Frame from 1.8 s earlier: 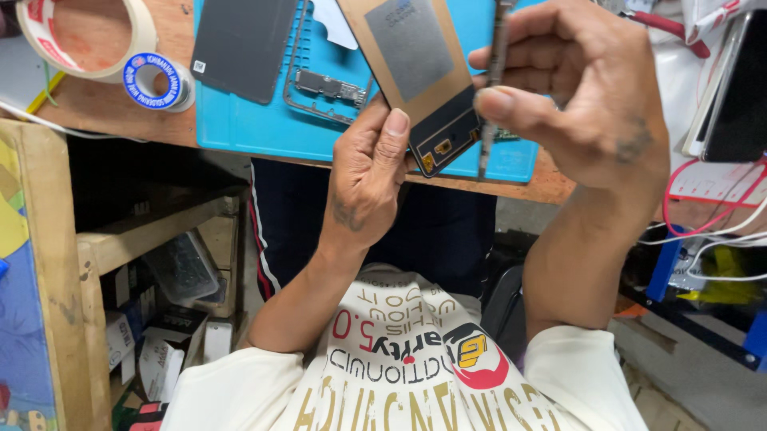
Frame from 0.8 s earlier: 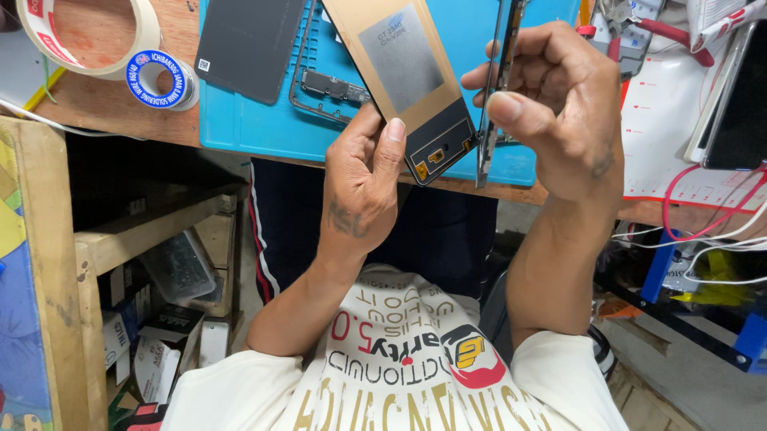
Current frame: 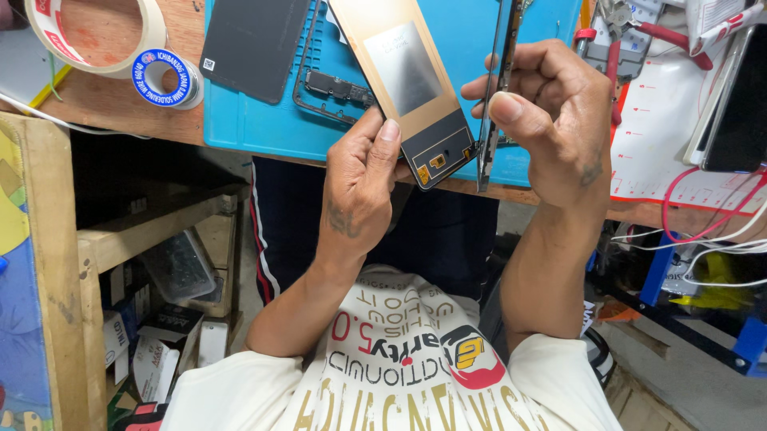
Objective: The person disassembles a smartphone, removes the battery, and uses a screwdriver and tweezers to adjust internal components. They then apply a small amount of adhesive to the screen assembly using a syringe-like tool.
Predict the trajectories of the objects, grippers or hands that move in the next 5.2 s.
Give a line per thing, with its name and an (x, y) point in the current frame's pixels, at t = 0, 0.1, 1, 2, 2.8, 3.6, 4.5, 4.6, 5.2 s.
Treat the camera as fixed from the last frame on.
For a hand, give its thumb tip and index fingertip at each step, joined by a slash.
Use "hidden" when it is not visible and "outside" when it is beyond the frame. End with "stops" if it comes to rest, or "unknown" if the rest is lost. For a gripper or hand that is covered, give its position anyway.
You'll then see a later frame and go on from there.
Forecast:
phone chassis with battery: (499, 81) (499, 81) (435, 69) (415, 99) (445, 122) (443, 139) (426, 146) (425, 146) (445, 100)
left hand: (390, 122)/(426, 109) (388, 122)/(425, 109) (408, 136)/(432, 97) (399, 143)/(422, 116) (412, 174)/(440, 153) (413, 151)/(374, 40) (389, 110)/(387, 57) (386, 108)/(383, 57) (431, 132)/(437, 105)
right hand: (504, 102)/(497, 71) (503, 100)/(498, 69) (416, 129)/(463, 72) (435, 154)/(466, 93) (486, 162)/(487, 140) (481, 174)/(480, 156) (472, 179)/(469, 160) (472, 178)/(469, 159) (484, 135)/(482, 120)

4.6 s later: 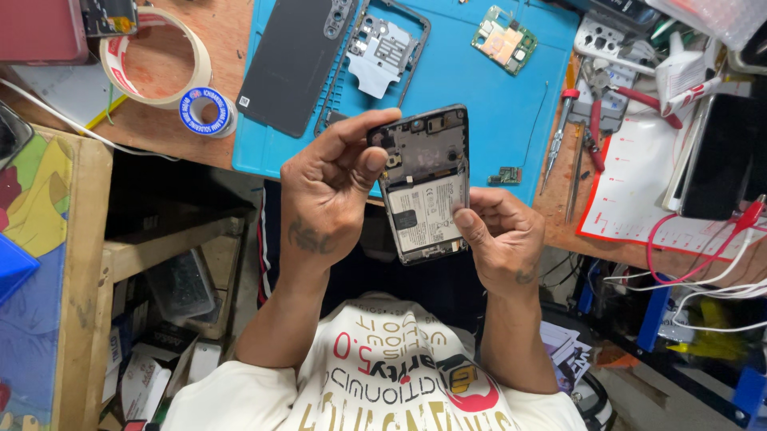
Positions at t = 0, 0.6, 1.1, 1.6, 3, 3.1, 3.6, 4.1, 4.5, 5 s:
phone chassis with battery: (423, 184) (441, 146) (438, 133) (438, 133) (430, 118) (433, 115) stops
metal tweezers: (576, 171) (576, 171) (576, 171) (576, 171) (600, 212) (575, 232) (510, 241) (496, 236) stops
left hand: (391, 153)/(390, 112) (428, 173)/(434, 151) (441, 172)/(446, 145) (440, 173)/(443, 144) (439, 156)/(436, 139) stops
right hand: (463, 214)/(462, 197) (474, 177)/(474, 164) (468, 165)/(465, 151) (463, 165)/(462, 148) (525, 213)/(545, 199) (506, 212)/(525, 204) (462, 210)/(485, 204) (457, 207)/(481, 206) (452, 203)/(475, 206) (449, 199)/(472, 204)

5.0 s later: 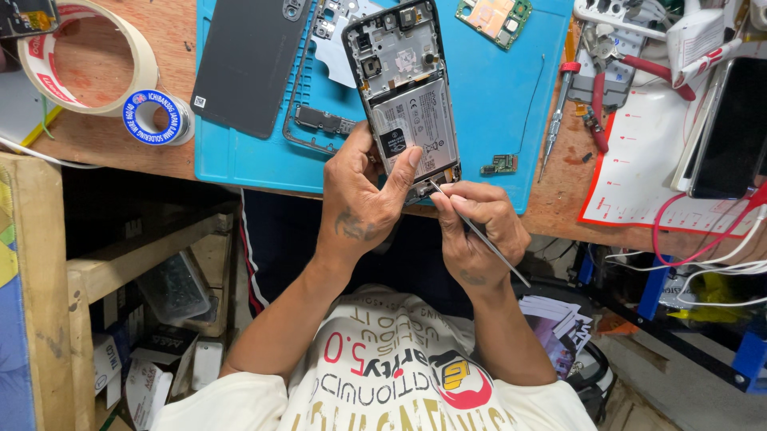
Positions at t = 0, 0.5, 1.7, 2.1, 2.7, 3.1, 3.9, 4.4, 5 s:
metal tweezers: (482, 235) (477, 239) (477, 241) (474, 244) (471, 248) (475, 244) stops

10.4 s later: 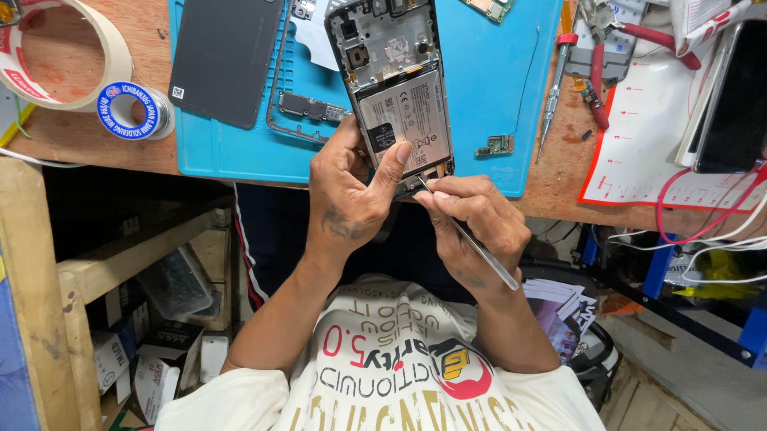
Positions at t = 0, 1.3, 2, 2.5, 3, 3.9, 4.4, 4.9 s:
gold-backed phone display panel: hidden hidden hidden hidden (323, 101) (346, 95) (331, 74) (341, 93)
phone chassis with battery: (394, 87) (389, 88) (381, 93) (396, 100) (381, 105) (408, 97) (395, 105) (408, 103)
metal tweezers: (470, 235) (560, 229) (469, 183) (449, 152) (455, 187) (481, 188) stops
left hand: (408, 146)/(401, 127) (403, 143)/(402, 122) (399, 154)/(390, 118) (400, 164)/(408, 121) (336, 163)/(372, 108) (372, 164)/(382, 114) (370, 158)/(387, 128) (369, 162)/(386, 127)
right hand: (418, 196)/(439, 200) (519, 201)/(527, 198) (414, 205)/(470, 117) (397, 193)/(450, 119) (378, 205)/(435, 132) (389, 207)/(446, 130) (382, 212)/(444, 133) (386, 218)/(448, 128)

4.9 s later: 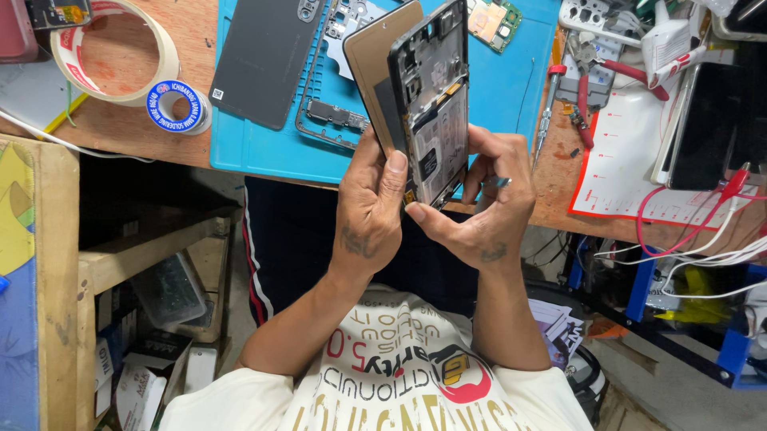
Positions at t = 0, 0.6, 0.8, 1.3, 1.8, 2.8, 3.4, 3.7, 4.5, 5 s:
gold-backed phone display panel: (378, 93) (369, 87) (370, 93) (377, 111) (298, 123) (174, 156) (135, 146) (106, 140) (136, 170) (124, 176)
phone chassis with battery: (433, 105) (419, 108) (422, 105) (490, 102) (453, 66) (266, 52) (224, 54) (213, 57) stops
metal tweezers: (496, 183) (484, 181) (486, 175) (535, 165) (516, 95) hidden hidden (320, 94) (272, 116) (247, 128)
left hand: (398, 153)/(413, 125) (380, 153)/(384, 92) (373, 150)/(400, 106) (337, 143)/(401, 101) (255, 152)/(320, 95) (156, 177)/(204, 130) (120, 167)/(162, 120) (95, 161)/(125, 107) (148, 188)/(155, 140) (138, 198)/(145, 144)
right hand: (409, 205)/(465, 130) (404, 203)/(460, 132) (403, 201)/(458, 133) (499, 201)/(500, 117) (528, 131)/(453, 128) (341, 91)/(267, 96) (304, 81)/(249, 97) (267, 115)/(254, 84) (252, 154)/(248, 86) (275, 145)/(248, 93)

